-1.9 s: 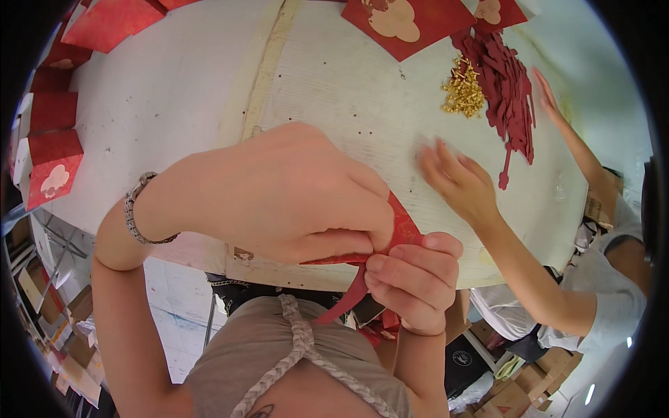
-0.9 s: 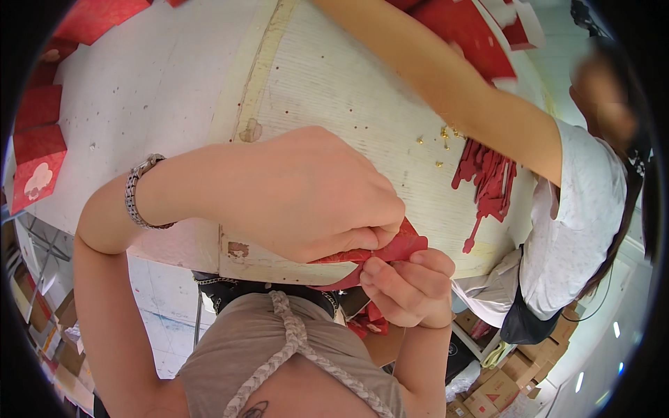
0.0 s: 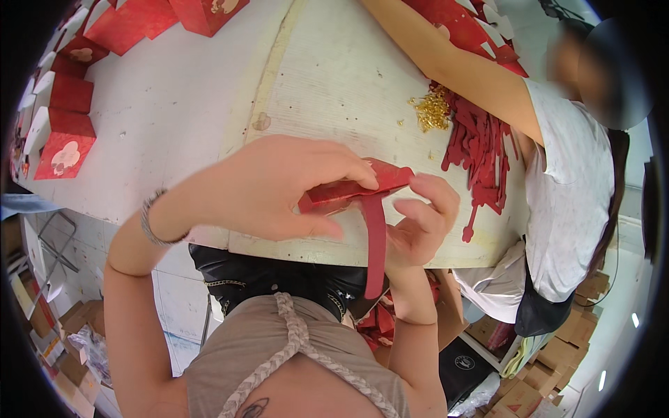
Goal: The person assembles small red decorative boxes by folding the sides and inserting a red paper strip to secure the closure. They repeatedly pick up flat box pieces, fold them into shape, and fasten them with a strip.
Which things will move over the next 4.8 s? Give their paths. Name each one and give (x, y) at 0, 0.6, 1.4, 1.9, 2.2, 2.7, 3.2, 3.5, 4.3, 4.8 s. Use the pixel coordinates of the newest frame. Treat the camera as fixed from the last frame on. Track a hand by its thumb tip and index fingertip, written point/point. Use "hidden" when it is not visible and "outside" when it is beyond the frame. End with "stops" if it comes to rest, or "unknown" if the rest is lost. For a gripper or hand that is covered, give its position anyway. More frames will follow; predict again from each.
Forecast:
red decorative gift box: (358, 185) (369, 165) (323, 176) (335, 185) (335, 182) (338, 174) (340, 171) (343, 174) (332, 174) (334, 168)
dark red paper strip: (375, 240) (406, 205) (328, 218) (351, 231) (349, 223) (345, 219) (357, 218) (361, 218) (341, 197) (378, 198)
small gold fastener pin: hidden hidden (385, 178) (356, 155) (353, 151) (365, 157) (367, 154) (368, 157) (353, 172) (343, 182)
left hand: (337, 203)/(365, 178) (345, 177)/(365, 155) (310, 164)/(323, 158) (328, 171)/(343, 170) (320, 171)/(343, 165) (328, 164)/(349, 161) (330, 164)/(354, 163) (328, 167)/(350, 163) (329, 162)/(349, 156) (329, 157)/(347, 142)
right hand: (370, 195)/(389, 195) (364, 172)/(382, 166) (378, 184)/(387, 181) (356, 164)/(357, 153) (354, 159)/(360, 152) (362, 162)/(371, 158) (368, 158)/(376, 154) (370, 159)/(376, 154) (374, 153)/(373, 147) (343, 184)/(353, 175)

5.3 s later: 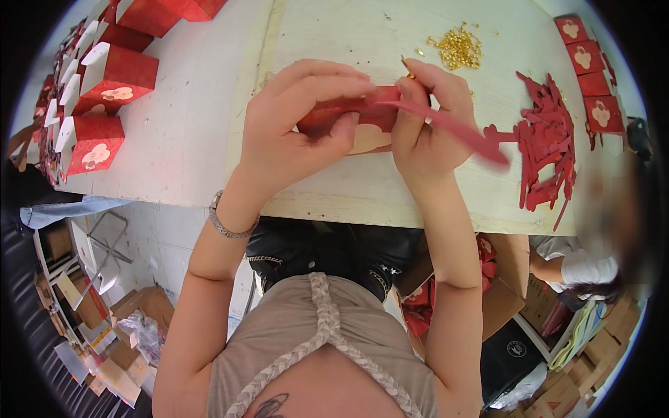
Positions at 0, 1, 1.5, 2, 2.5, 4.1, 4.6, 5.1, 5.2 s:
red decorative gift box: (358, 120) (357, 124) (364, 128) (383, 114) (388, 109) (365, 123) (363, 131) (363, 138) (364, 148)
dark red paper strip: (444, 123) (425, 149) (428, 170) (407, 194) (413, 191) (384, 190) (384, 110) (404, 160) (381, 191)
small gold fastener pin: (407, 67) (369, 110) (377, 110) hidden hidden (369, 99) (374, 112) (379, 149) (379, 157)
left hand: (347, 114)/(365, 87) (365, 123)/(362, 99) (354, 121)/(364, 96) (354, 136)/(367, 112) (351, 142)/(356, 121) (356, 136)/(356, 106) (352, 118)/(360, 103) (358, 128)/(361, 109) (355, 145)/(355, 124)
right hand: (384, 83)/(404, 69) (366, 131)/(379, 122) (378, 128)/(386, 121) (400, 156)/(397, 128) (398, 156)/(400, 133) (377, 130)/(380, 104) (381, 110)/(382, 99) (389, 132)/(410, 118) (388, 144)/(404, 129)

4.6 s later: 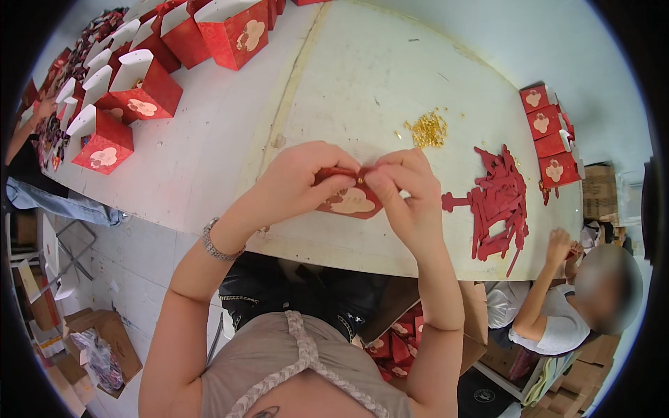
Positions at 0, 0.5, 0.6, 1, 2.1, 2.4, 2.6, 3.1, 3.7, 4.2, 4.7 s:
red decorative gift box: (351, 193) (351, 199) (350, 206) (351, 213) (347, 218) (346, 219) (346, 220) (357, 233) (358, 240) (355, 219) (363, 227)
dark red paper strip: (368, 180) (378, 216) (360, 238) (353, 286) (351, 290) (352, 288) (354, 286) (345, 285) (341, 283) (408, 217) (380, 213)
small gold fastener pin: (361, 181) (361, 208) (361, 213) (361, 235) (358, 235) hidden hidden hidden hidden hidden hidden
left hand: (344, 183)/(351, 173) (348, 191)/(352, 177) (344, 203)/(346, 188) (333, 239)/(344, 228) (340, 246)/(341, 234) (342, 242)/(339, 235) (342, 240)/(341, 233) (341, 240)/(340, 230) (347, 236)/(352, 228) (351, 239)/(352, 231) (359, 248)/(354, 243)
right hand: (366, 179)/(368, 172) (369, 196)/(387, 187) (367, 205)/(381, 194) (361, 249)/(375, 231) (365, 240)/(367, 230) (369, 239)/(370, 231) (372, 235)/(373, 232) (363, 237)/(364, 232) (367, 231)/(374, 232) (388, 243)/(374, 234) (392, 208)/(378, 182)

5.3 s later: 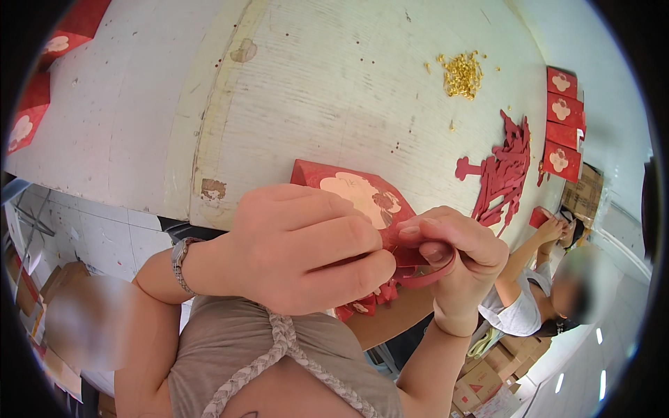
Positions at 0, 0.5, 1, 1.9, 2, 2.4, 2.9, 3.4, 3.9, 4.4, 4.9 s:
red decorative gift box: (361, 204) (372, 204) (380, 205) (377, 232) (373, 233) (372, 234) (346, 224) hidden hidden hidden hidden
dark red paper strip: (429, 276) (387, 296) (382, 283) (407, 234) (411, 229) (401, 207) (325, 206) hidden hidden hidden hidden
red decorative gift box: hidden hidden hidden hidden hidden hidden hidden hidden (144, 106) (321, 146) (328, 128)
left hand: (353, 265)/(371, 257) (361, 246)/(371, 247) (361, 242)/(374, 248) (369, 220)/(383, 199) (367, 218)/(387, 183) (365, 213)/(383, 166) (323, 188)/(346, 142) unknown
right hand: (416, 249)/(414, 223) (390, 278)/(393, 267) (386, 258)/(403, 253) (391, 240)/(413, 220) (398, 232)/(418, 217) (390, 233)/(407, 214) (380, 234)/(389, 235) (452, 288)/(459, 279) (369, 240)/(414, 232) (363, 200)/(396, 166) (392, 119)/(406, 104)

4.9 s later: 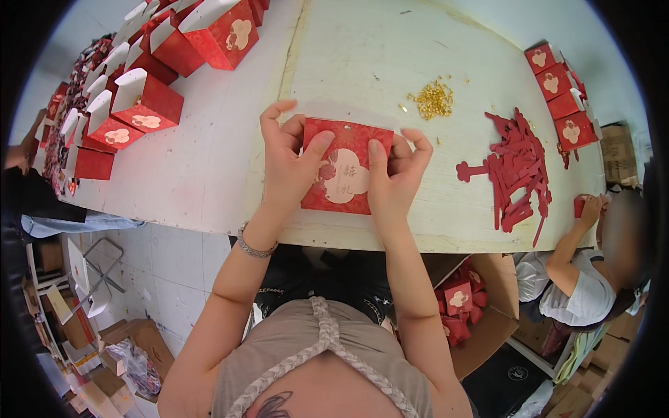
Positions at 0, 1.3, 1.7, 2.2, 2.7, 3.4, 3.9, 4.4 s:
red decorative gift box: (343, 167) (383, 134) (380, 144) (379, 114) (372, 45) (354, 137) (370, 136) (358, 142)
dark red paper strip: (477, 170) (477, 170) (477, 170) (477, 170) (477, 170) (467, 174) (326, 97) (341, 75)
left hand: (327, 131)/(328, 121) (362, 157)/(360, 116) (347, 120)/(354, 107) (341, 69)/(346, 65) (379, 71)/(388, 54) (330, 106)/(338, 102) (346, 126)/(351, 119) (347, 121)/(345, 113)
right hand: (371, 145)/(377, 134) (354, 164)/(374, 140) (361, 169)/(356, 148) (384, 188)/(383, 183) (404, 124)/(400, 131) (460, 177)/(466, 169) (373, 135)/(368, 133) (442, 144)/(444, 133)

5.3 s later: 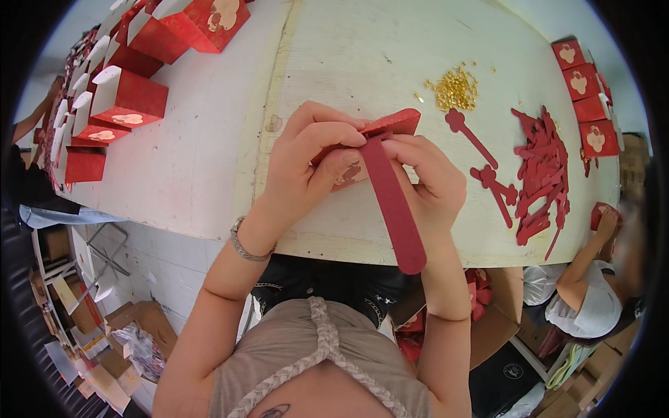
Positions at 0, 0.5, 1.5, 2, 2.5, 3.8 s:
red decorative gift box: (366, 144) (381, 134) (373, 144) (331, 166) (365, 147) (362, 152)
dark red paper strip: (395, 204) (409, 207) (396, 212) (367, 107) (334, 158) (333, 193)
small gold fastener pin: hidden hidden (365, 149) (349, 165) hidden (353, 168)
left hand: (354, 145)/(358, 137) (366, 165)/(362, 152) (361, 166)/(355, 150) (328, 113)/(377, 93) (319, 145)/(338, 136) (331, 190)/(347, 167)
right hand: (378, 155)/(382, 144) (379, 167)/(380, 156) (374, 160)/(395, 143) (354, 173)/(372, 161) (353, 188)/(374, 172) (352, 191)/(370, 169)

